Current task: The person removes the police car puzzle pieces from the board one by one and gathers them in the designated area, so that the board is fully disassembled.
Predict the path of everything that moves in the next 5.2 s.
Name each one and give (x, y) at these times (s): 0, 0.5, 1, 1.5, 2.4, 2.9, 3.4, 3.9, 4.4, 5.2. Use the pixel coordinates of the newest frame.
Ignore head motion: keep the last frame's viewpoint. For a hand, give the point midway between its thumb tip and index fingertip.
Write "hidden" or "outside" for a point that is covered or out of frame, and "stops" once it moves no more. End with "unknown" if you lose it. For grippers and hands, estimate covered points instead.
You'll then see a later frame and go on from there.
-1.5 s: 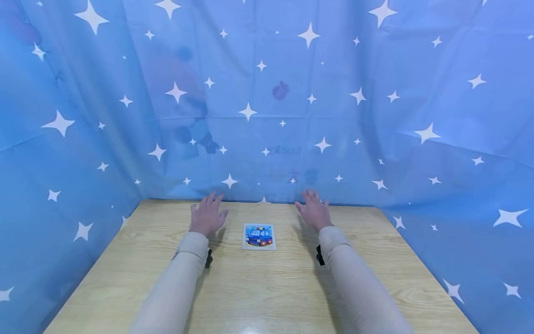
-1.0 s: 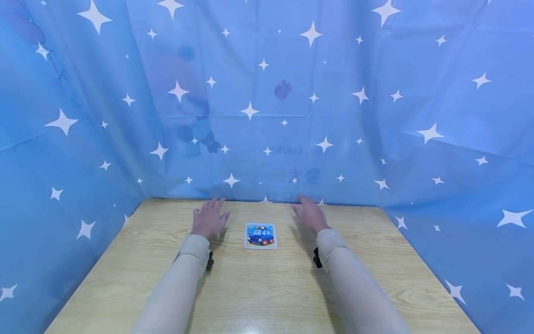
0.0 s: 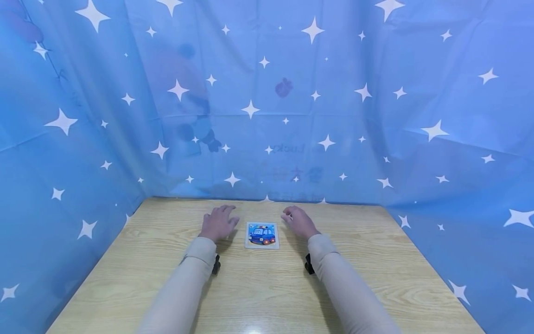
left hand: (243, 211) (247, 214) (250, 217) (253, 221) (256, 230) stops
right hand: (289, 215) (286, 220) (282, 222) (281, 224) (278, 228) stops

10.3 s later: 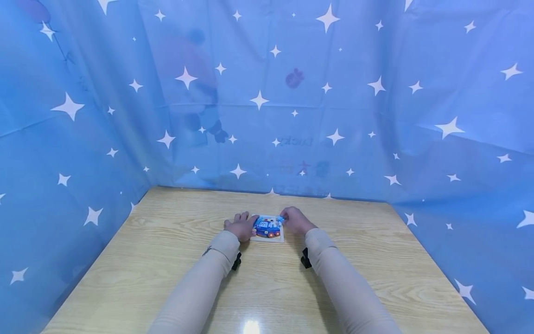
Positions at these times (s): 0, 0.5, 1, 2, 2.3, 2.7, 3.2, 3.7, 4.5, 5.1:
light blue corner puzzle piece: (279, 220) (285, 220) (292, 221) (304, 220) (308, 221) (311, 221) (319, 221) (323, 221) (329, 222) (332, 222)
right hand: (289, 221) (294, 220) (300, 221) (313, 220) (317, 221) (320, 222) (328, 221) (332, 221) (338, 223) (340, 222)

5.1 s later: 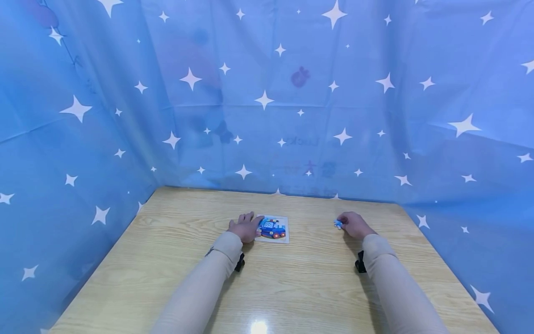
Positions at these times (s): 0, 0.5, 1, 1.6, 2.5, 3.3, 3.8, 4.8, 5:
right hand: (347, 224) (348, 225) (348, 225) (344, 218) (315, 211) (299, 216) (293, 218) (284, 219) (283, 219)

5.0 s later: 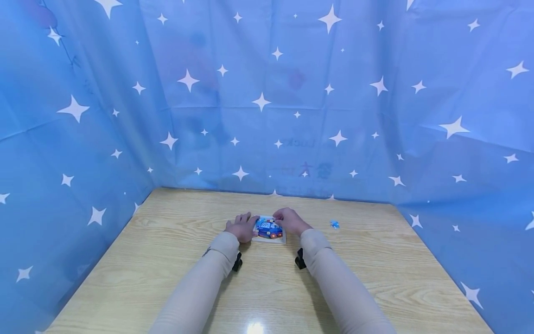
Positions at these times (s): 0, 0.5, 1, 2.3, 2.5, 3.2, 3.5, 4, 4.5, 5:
puzzle piece with police siren: (270, 221) (270, 221) (268, 220) (269, 219) (269, 220) (269, 220) (269, 220) (271, 220) (276, 220) (281, 221)
right hand: (280, 220) (278, 218) (278, 221) (277, 221) (277, 221) (277, 222) (277, 222) (280, 221) (286, 222) (291, 223)

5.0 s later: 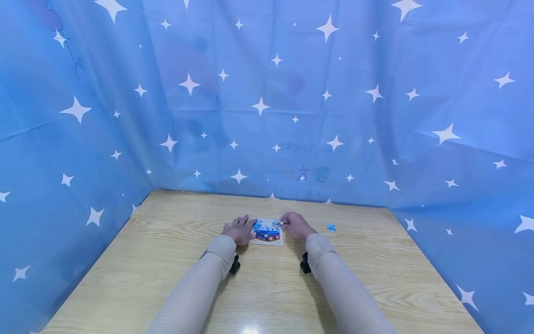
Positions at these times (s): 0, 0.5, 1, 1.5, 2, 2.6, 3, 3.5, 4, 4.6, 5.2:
puzzle piece with police siren: (279, 224) (284, 224) (290, 224) (294, 224) (298, 224) (304, 223) (307, 223) (309, 223) (310, 223) (310, 224) (314, 224)
right hand: (288, 225) (295, 226) (300, 225) (303, 225) (308, 225) (314, 225) (316, 225) (319, 225) (319, 225) (318, 221) (292, 222)

